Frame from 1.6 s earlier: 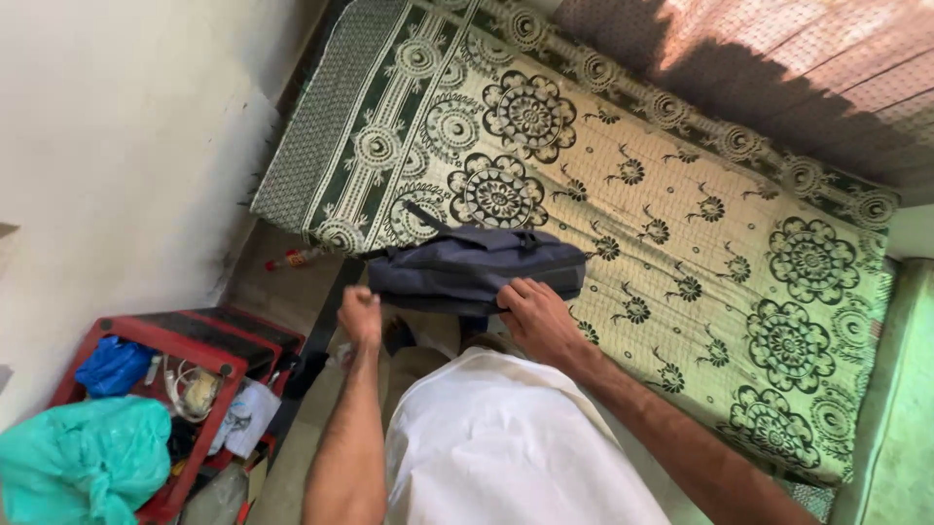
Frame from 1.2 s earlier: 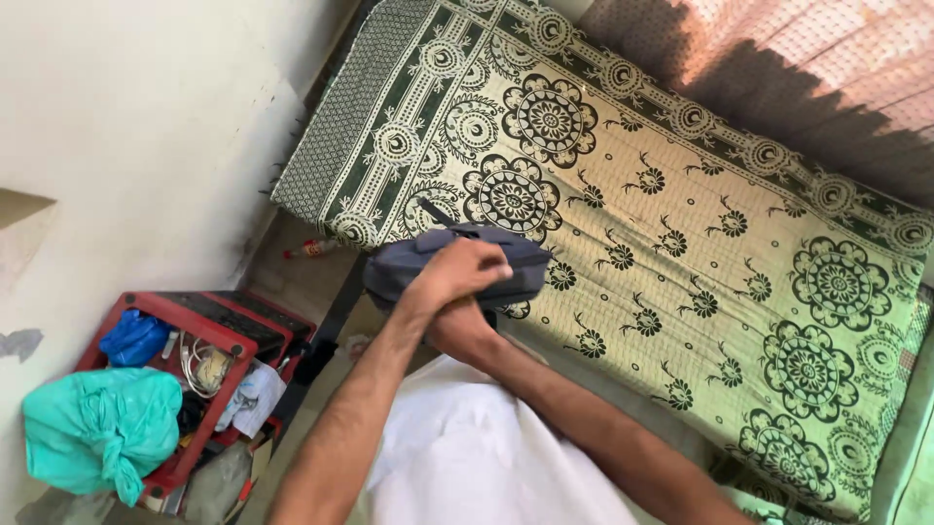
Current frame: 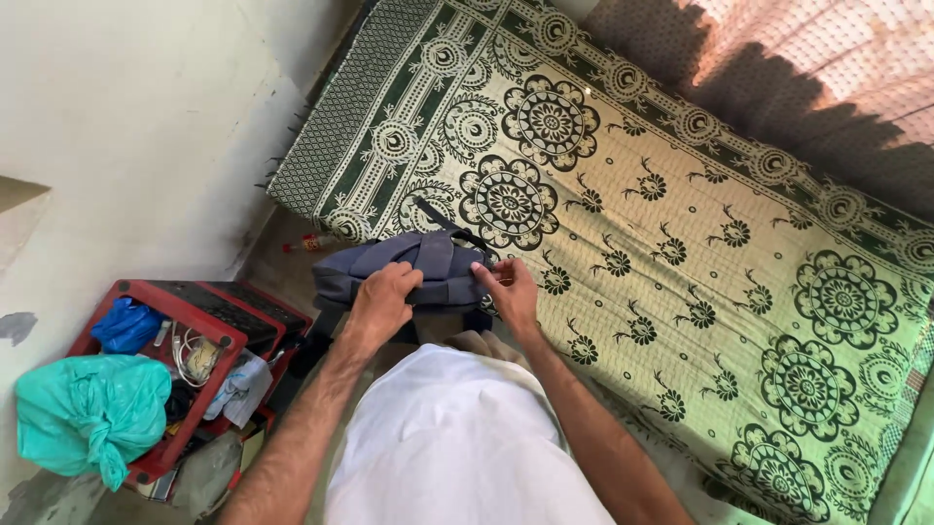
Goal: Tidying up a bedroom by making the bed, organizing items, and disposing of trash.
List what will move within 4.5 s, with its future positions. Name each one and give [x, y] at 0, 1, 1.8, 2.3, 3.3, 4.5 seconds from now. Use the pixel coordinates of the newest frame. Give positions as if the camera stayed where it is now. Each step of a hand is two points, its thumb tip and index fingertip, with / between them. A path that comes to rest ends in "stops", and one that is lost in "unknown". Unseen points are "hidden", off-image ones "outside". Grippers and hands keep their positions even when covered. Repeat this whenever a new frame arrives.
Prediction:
dark blue-gray backpack: [409, 274] [410, 261] [431, 277] [454, 257] [460, 255] [456, 154]
left hand: [409, 303]/[413, 286] [423, 282]/[422, 266] [412, 289]/[414, 272] [447, 260]/[430, 248] [432, 295]/[424, 277] [303, 278]/[305, 271]
right hand: [476, 268]/[495, 270] [448, 290]/[468, 247] [481, 277]/[461, 254] [503, 250]/[526, 237] [461, 260]/[462, 262] [420, 105]/[428, 81]

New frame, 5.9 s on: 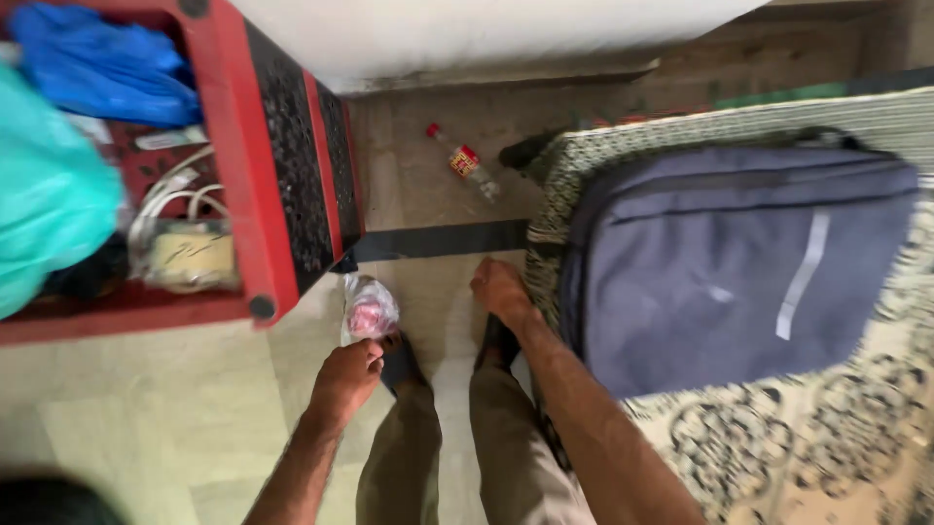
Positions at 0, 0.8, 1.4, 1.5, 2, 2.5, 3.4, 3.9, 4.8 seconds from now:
dark blue-gray backpack: [737, 268] [737, 268] [737, 268] [737, 268] [737, 268] [737, 268] [875, 321] [557, 394] [443, 195]
clear plastic bottle with red cap and label: [466, 163] [466, 163] [473, 238] [472, 243] [435, 340] [382, 333] outside hidden outside
small translucent plastic bag with pink contents: [369, 312] [381, 305] [405, 288] [416, 286] [472, 324] [428, 315] outside outside [109, 349]
left hand: [380, 360]/[379, 353] [387, 320]/[370, 278] [399, 293]/[369, 270] [401, 293]/[384, 270] [462, 334]/[455, 317] [417, 342]/[401, 325] outside unknown
right hand: [479, 280]/[483, 279] [482, 220]/[478, 195] [461, 280]/[467, 261] [462, 292]/[473, 274] [459, 473]/[468, 439] [521, 339]/[555, 297] outside unknown

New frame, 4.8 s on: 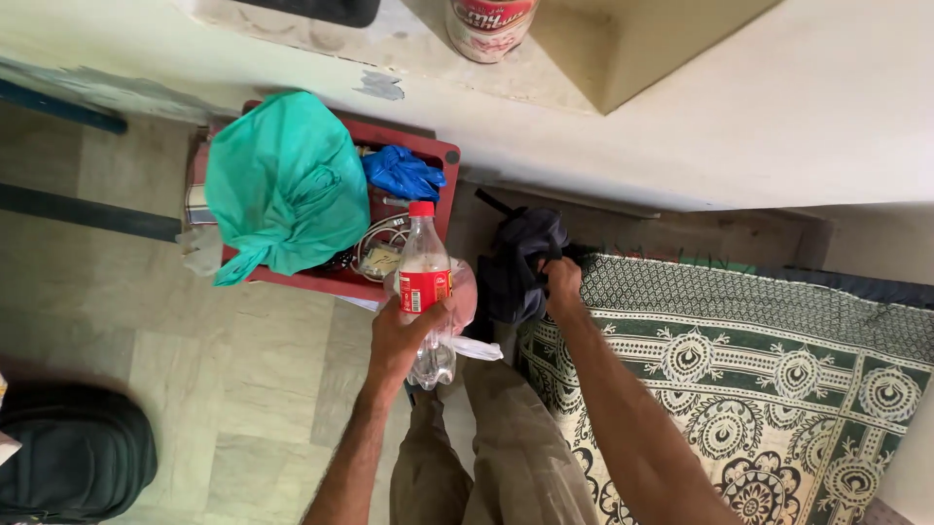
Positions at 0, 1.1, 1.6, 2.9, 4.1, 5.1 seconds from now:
dark blue-gray backpack: [518, 267] [493, 227] [493, 227] hidden hidden hidden
clear plastic bottle with red cap and label: [425, 295] [414, 352] outside outside outside outside
small translucent plastic bag with pink contents: [457, 299] [479, 357] [337, 439] outside outside outside
left hand: [444, 305]/[439, 295] [414, 372]/[441, 351] outside/[217, 524] outside outside outside
right hand: [546, 266]/[541, 260] [508, 319]/[487, 303] [375, 435]/[347, 414] outside outside outside

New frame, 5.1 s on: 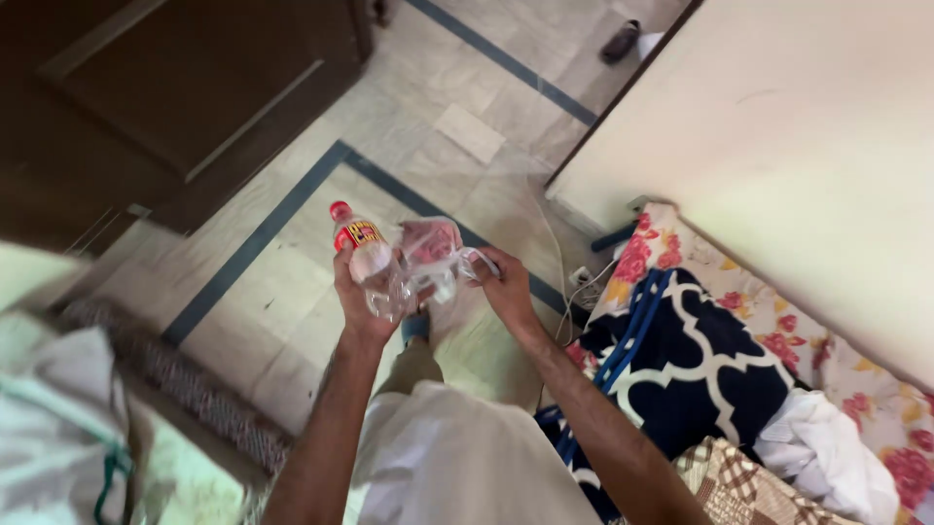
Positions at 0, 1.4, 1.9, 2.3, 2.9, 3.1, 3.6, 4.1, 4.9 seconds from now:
clear plastic bottle with red cap and label: [368, 260] outside outside outside outside outside outside outside outside
small translucent plastic bag with pink contents: [432, 249] outside outside outside outside outside outside outside outside
left hand: [349, 251]/[390, 252] outside outside outside outside outside outside outside outside
right hand: [473, 262]/[466, 261] outside outside outside outside outside outside outside outside

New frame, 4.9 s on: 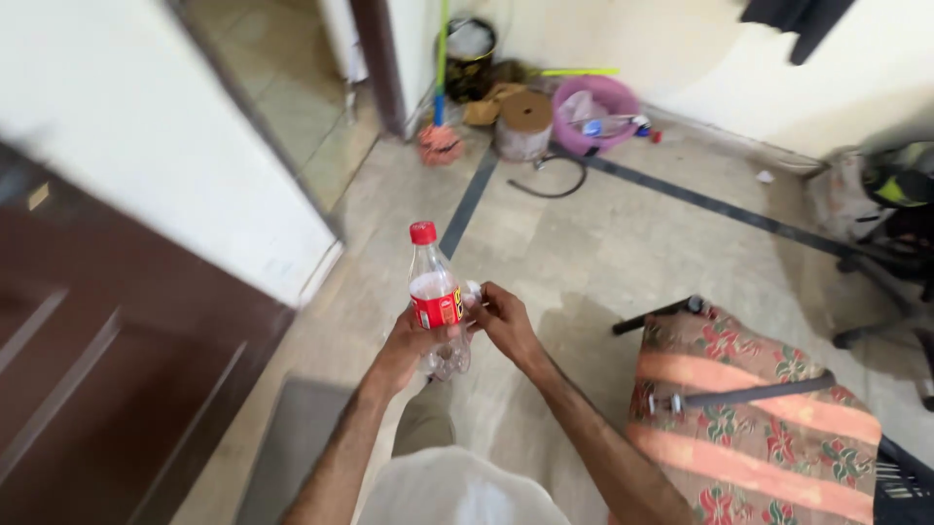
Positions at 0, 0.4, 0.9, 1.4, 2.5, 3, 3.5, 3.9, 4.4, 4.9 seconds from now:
clear plastic bottle with red cap and label: [436, 303] [466, 191] [483, 128] [475, 79] [497, 47] [476, 29] [476, 29] [476, 29] [476, 29] hidden
small translucent plastic bag with pink contents: [463, 318] [520, 225] [542, 141] [513, 60] [461, 26] [461, 26] [461, 26] [461, 26] [461, 26] hidden
left hand: [455, 329]/[459, 298] [483, 111]/[479, 111] [503, 10]/[505, 34] outside outside outside outside outside outside [575, 39]/[599, 31]
right hand: [468, 300]/[467, 301] [540, 131]/[537, 134] [569, 50]/[567, 55] outside outside outside outside outside outside [579, 129]/[593, 139]

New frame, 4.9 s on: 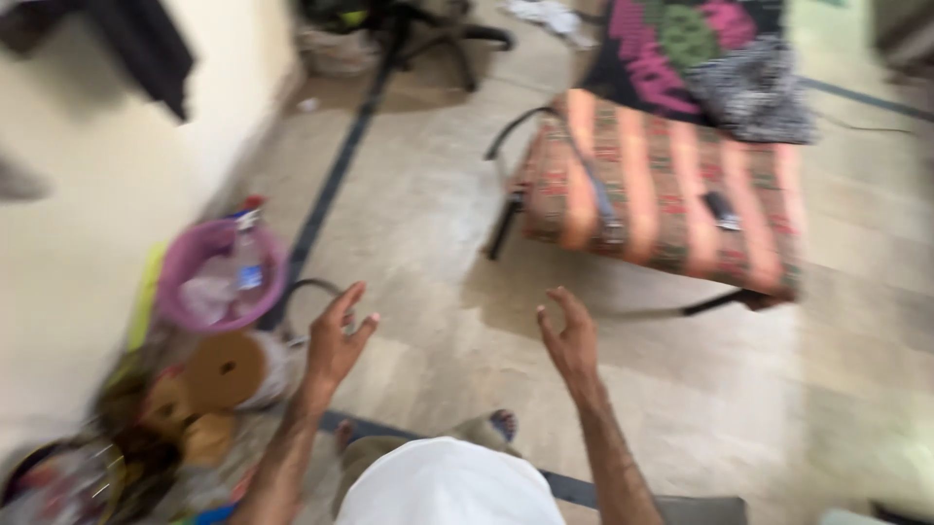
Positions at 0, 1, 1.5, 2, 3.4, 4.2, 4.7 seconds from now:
left hand: [378, 318]/[364, 284] [840, 262]/[850, 240] outside outside outside outside outside
right hand: [544, 310]/[554, 293] outside outside outside outside outside outside

